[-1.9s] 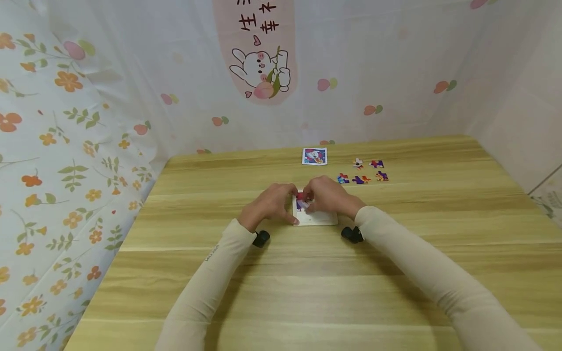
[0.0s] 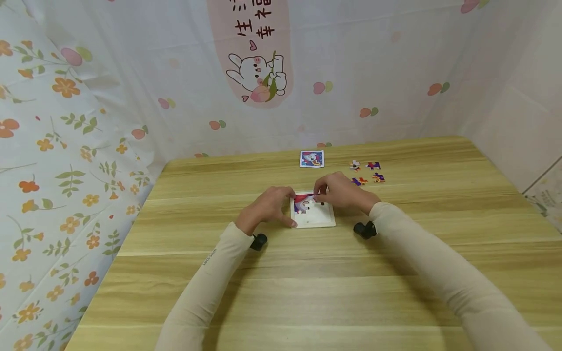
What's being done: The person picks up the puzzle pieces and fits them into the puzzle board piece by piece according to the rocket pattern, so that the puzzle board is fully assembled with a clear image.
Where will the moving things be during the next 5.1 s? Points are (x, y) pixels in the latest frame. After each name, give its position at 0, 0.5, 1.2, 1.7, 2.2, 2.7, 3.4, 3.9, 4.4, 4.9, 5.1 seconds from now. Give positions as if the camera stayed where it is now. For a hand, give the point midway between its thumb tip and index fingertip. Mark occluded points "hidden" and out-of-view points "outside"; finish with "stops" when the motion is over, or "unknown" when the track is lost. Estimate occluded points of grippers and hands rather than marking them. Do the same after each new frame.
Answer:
white and orange puzzle piece: (355, 165) (355, 165) (355, 165) (355, 165) (354, 162) (353, 162) (341, 176) (324, 194) (316, 202) (312, 204) (311, 205)
right hand: (318, 198) (339, 185) (363, 171) (361, 167) (359, 167) (361, 163) (347, 175) (332, 193) (322, 199) (317, 202) (317, 202)

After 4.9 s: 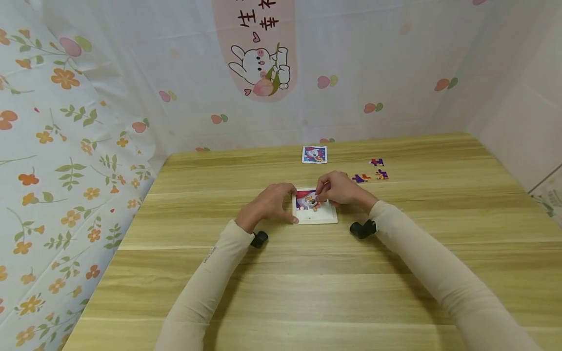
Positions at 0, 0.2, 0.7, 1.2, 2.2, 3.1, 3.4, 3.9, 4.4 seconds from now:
right hand: (319, 199) (319, 199) (319, 201) (320, 203) (358, 178) (385, 161) (385, 163) (390, 160) (385, 158)

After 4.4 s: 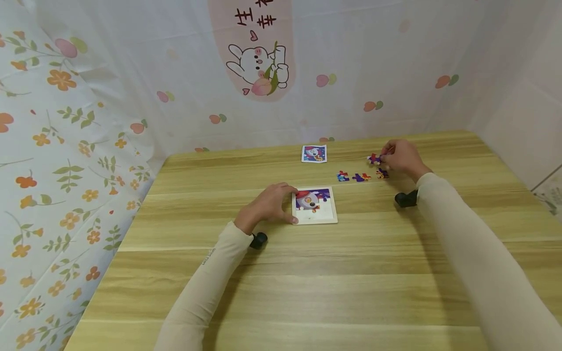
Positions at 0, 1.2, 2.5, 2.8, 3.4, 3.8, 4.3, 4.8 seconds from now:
purple and red puzzle piece: (375, 159) (352, 181) (328, 200) (327, 202) stops
right hand: (385, 157) (361, 178) (336, 197) (334, 197) (328, 204) (329, 204) (329, 197) (329, 199)

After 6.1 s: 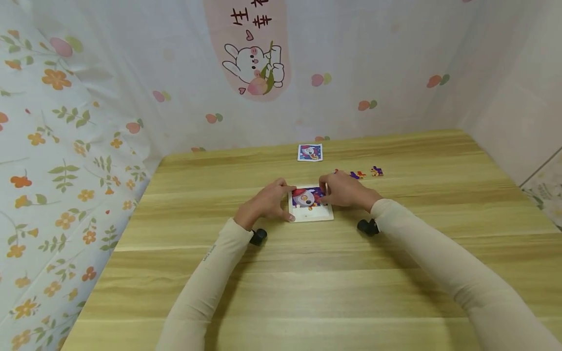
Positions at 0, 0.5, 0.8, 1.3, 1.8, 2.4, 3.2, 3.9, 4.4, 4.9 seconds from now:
blue and red puzzle piece: (339, 173) (339, 173) (339, 173) (339, 173) (338, 174) (337, 175) (331, 181) (307, 205) (300, 211) (299, 212)
right hand: (324, 199) (328, 196) (331, 195) (354, 181) (343, 175) (344, 174) (339, 178) (312, 202) (306, 210) (303, 209)

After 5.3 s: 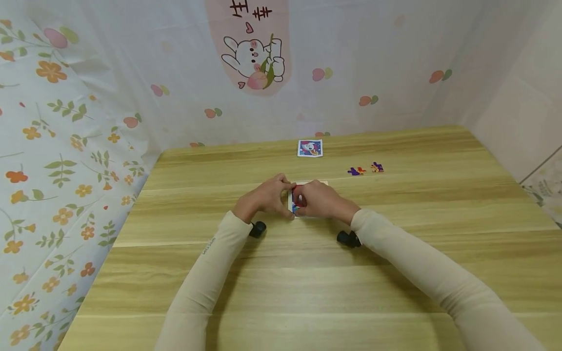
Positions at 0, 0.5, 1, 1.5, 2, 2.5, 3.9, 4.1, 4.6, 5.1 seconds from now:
purple and orange puzzle piece: (356, 172) (356, 172) (356, 172) (356, 172) (356, 172) (357, 172) (337, 180) (328, 187) (320, 198) (312, 202)
right hand: (298, 210) (300, 210) (303, 211) (324, 203) (360, 175) (364, 173) (345, 176) (339, 183) (327, 195) (320, 198)

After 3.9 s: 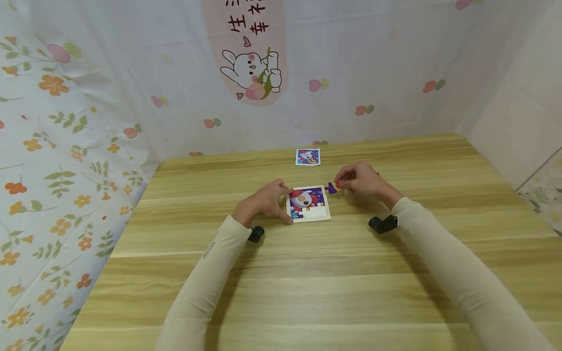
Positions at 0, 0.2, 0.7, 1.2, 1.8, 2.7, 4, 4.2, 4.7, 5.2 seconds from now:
purple and orange puzzle piece: (334, 188) (326, 195) (317, 206) (310, 210) stops
right hand: (342, 184) (336, 190) (325, 203) (317, 206) (312, 206) (313, 211) (326, 209) (343, 199) (376, 180) (379, 175)

